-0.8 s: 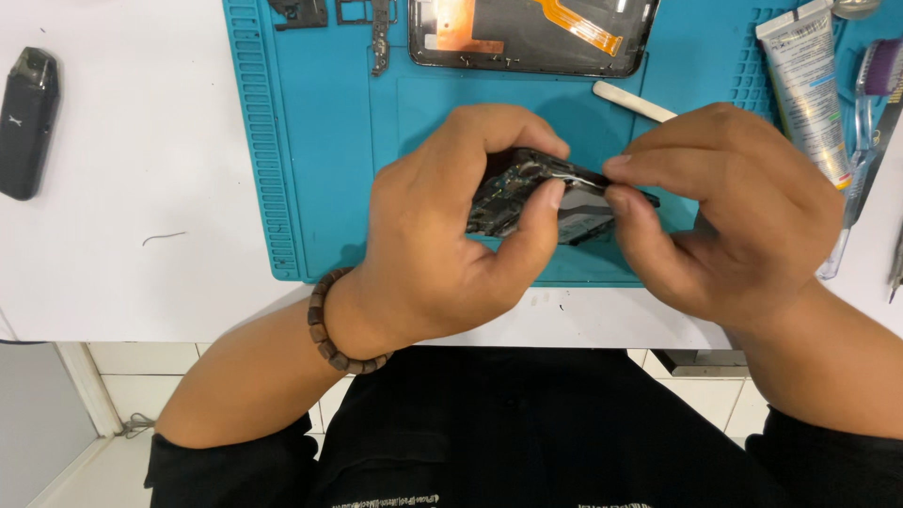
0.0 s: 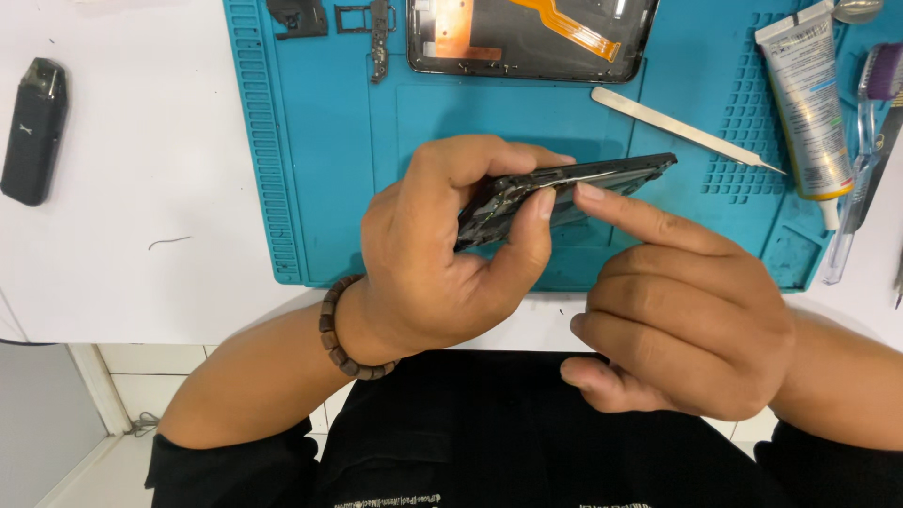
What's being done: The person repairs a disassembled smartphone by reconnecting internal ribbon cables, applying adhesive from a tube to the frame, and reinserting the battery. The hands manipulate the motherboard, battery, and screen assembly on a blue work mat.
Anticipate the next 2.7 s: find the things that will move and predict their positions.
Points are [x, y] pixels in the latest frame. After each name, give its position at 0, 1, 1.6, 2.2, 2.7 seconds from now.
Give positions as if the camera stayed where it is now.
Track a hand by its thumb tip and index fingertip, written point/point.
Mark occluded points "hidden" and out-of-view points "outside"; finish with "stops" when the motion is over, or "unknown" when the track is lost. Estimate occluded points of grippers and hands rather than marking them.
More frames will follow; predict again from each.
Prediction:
black smartphone frame with motherboard: [564, 195] [567, 197] [572, 196] [574, 196] [584, 202]
left hand: [543, 200]/[519, 162] [551, 205]/[532, 170] [554, 209]/[536, 181] [556, 207]/[539, 180] [566, 222]/[545, 192]
right hand: [568, 384]/[585, 325] [589, 370]/[599, 320] [594, 378]/[599, 322] [604, 381]/[606, 325] [617, 383]/[610, 334]

